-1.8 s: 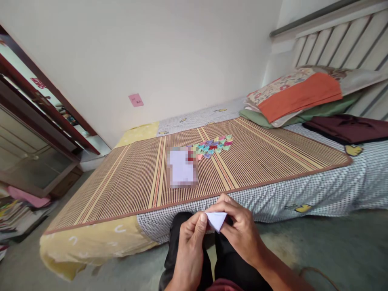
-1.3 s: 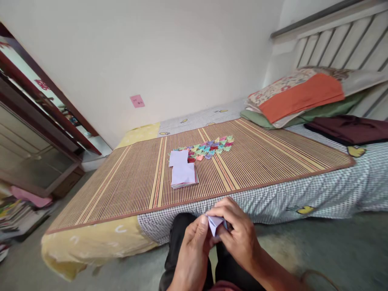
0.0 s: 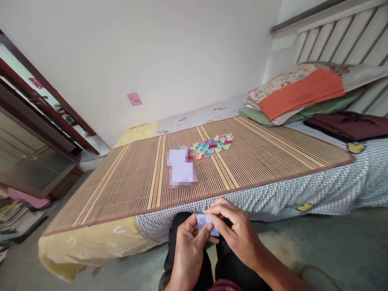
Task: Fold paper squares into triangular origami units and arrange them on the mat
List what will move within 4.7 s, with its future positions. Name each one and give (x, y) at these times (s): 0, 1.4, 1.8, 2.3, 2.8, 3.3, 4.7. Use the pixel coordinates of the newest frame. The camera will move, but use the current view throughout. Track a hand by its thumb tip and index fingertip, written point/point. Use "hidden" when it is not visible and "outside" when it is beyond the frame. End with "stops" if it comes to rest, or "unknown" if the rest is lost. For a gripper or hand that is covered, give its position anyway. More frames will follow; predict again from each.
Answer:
lavender folded origami paper: (206, 225) (215, 233) (214, 235) (215, 240) (211, 231) (214, 233) (225, 247)
left hand: (216, 221)/(214, 224) (208, 219)/(206, 229) (206, 219)/(205, 230) (209, 222)/(208, 232) (224, 231)/(220, 242) (224, 229)/(224, 244) (226, 233)/(223, 250)
right hand: (213, 213)/(207, 218) (215, 217)/(216, 229) (213, 221)/(212, 230) (210, 227)/(220, 236) (213, 224)/(218, 233) (216, 220)/(222, 230) (215, 223)/(224, 236)

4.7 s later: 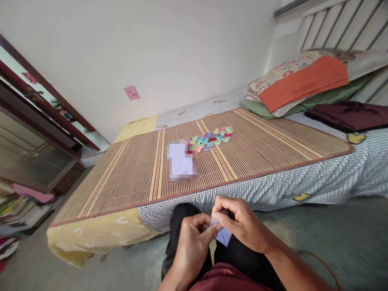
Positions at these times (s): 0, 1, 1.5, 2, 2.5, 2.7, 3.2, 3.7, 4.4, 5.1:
lavender folded origami paper: (222, 233) (205, 215) (212, 216) (208, 212) (212, 217) (214, 216) (209, 221) (213, 221) (207, 215) (210, 215)
left hand: (223, 220)/(220, 236) (197, 204)/(196, 215) (204, 207)/(203, 219) (199, 205)/(200, 214) (203, 207)/(203, 220) (208, 210)/(210, 220) (204, 210)/(205, 223) (208, 215)/(207, 212) (200, 211)/(203, 208) (209, 220)/(209, 212)
right hand: (212, 211)/(221, 223) (208, 218)/(218, 233) (215, 204)/(221, 216) (211, 214)/(221, 228) (209, 214)/(220, 222) (208, 210)/(219, 220) (205, 212)/(214, 222) (210, 203)/(214, 212) (216, 217)/(209, 210) (217, 212)/(212, 216)

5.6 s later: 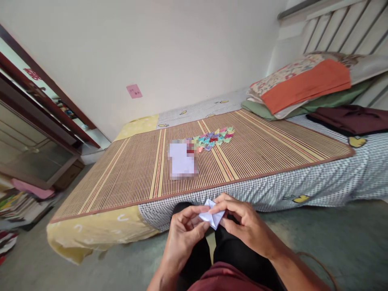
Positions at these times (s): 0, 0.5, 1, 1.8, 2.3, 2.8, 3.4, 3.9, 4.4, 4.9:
lavender folded origami paper: (212, 216) (213, 220) (212, 221) (214, 224) (215, 226) (215, 226) (210, 220) (207, 217) (211, 221) (210, 218)
left hand: (212, 223)/(210, 211) (210, 216)/(212, 216) (209, 214)/(209, 225) (209, 218)/(210, 230) (211, 216)/(208, 225) (212, 218)/(206, 223) (206, 210)/(208, 222) (204, 211)/(204, 221) (207, 213)/(208, 224) (203, 208)/(206, 222)
right hand: (220, 219)/(210, 219) (213, 214)/(215, 221) (212, 213)/(215, 221) (211, 211)/(215, 215) (212, 211)/(218, 219) (213, 210)/(217, 213) (210, 214)/(212, 216) (214, 211)/(213, 212) (216, 210)/(219, 218) (221, 208)/(215, 209)

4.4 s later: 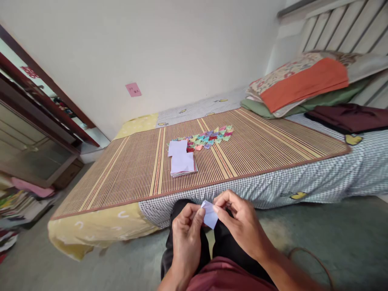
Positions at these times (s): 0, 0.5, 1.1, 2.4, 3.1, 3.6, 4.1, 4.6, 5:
lavender folded origami paper: (210, 215) (209, 213) (212, 214) (209, 219) (216, 216) (208, 203) (207, 210) (204, 213) (205, 218)
left hand: (206, 207)/(207, 219) (203, 204)/(205, 216) (211, 210)/(209, 219) (209, 208)/(209, 215) (213, 211)/(209, 220) (209, 208)/(205, 211) (201, 206)/(201, 207) (199, 208)/(194, 213) (204, 209)/(201, 214)
right hand: (214, 204)/(217, 212) (219, 203)/(214, 204) (211, 200)/(213, 210) (211, 209)/(218, 220) (214, 200)/(216, 211) (214, 204)/(215, 211) (221, 212)/(208, 210) (218, 214)/(210, 211) (210, 210)/(213, 220)

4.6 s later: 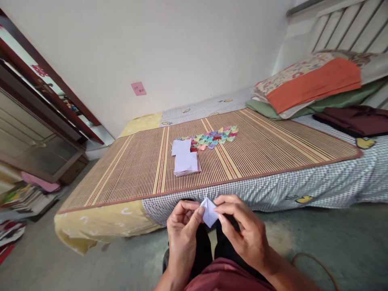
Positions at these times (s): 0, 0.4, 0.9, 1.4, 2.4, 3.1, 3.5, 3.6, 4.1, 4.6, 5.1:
lavender folded origami paper: (209, 213) (210, 218) (216, 223) (223, 219) (219, 214) (213, 206) (213, 207) (213, 206) (217, 216) (208, 214) (203, 214)
left hand: (204, 207)/(199, 211) (210, 208)/(206, 214) (219, 216)/(211, 213) (214, 222)/(217, 218) (213, 212)/(214, 220) (208, 207)/(208, 209) (209, 204)/(209, 206) (209, 204)/(208, 207) (220, 211)/(214, 211) (211, 212)/(206, 214) (202, 206)/(198, 217)
right hand: (223, 214)/(215, 211) (215, 210)/(218, 220) (216, 205)/(218, 215) (219, 199)/(223, 210) (218, 204)/(218, 205) (220, 203)/(222, 213) (221, 204)/(224, 215) (220, 204)/(224, 214) (214, 204)/(218, 217) (212, 210)/(215, 221) (209, 206)/(215, 220)

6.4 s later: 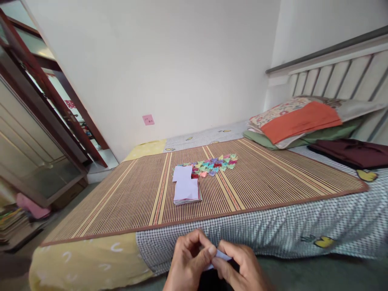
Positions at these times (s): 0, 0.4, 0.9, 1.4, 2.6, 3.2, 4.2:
lavender folded origami paper: (218, 257) (218, 263) (223, 245) (215, 236) (204, 232) (207, 232) (206, 239)
left hand: (217, 245)/(212, 258) (219, 248)/(210, 262) (220, 242)/(214, 235) (217, 239)/(214, 253) (201, 229)/(202, 241) (200, 234)/(201, 232) (198, 230)/(201, 245)
right hand: (211, 253)/(220, 274) (224, 256)/(233, 285) (221, 241)/(227, 259) (216, 232)/(220, 247) (211, 236)/(222, 257) (213, 236)/(223, 257) (216, 246)/(215, 247)

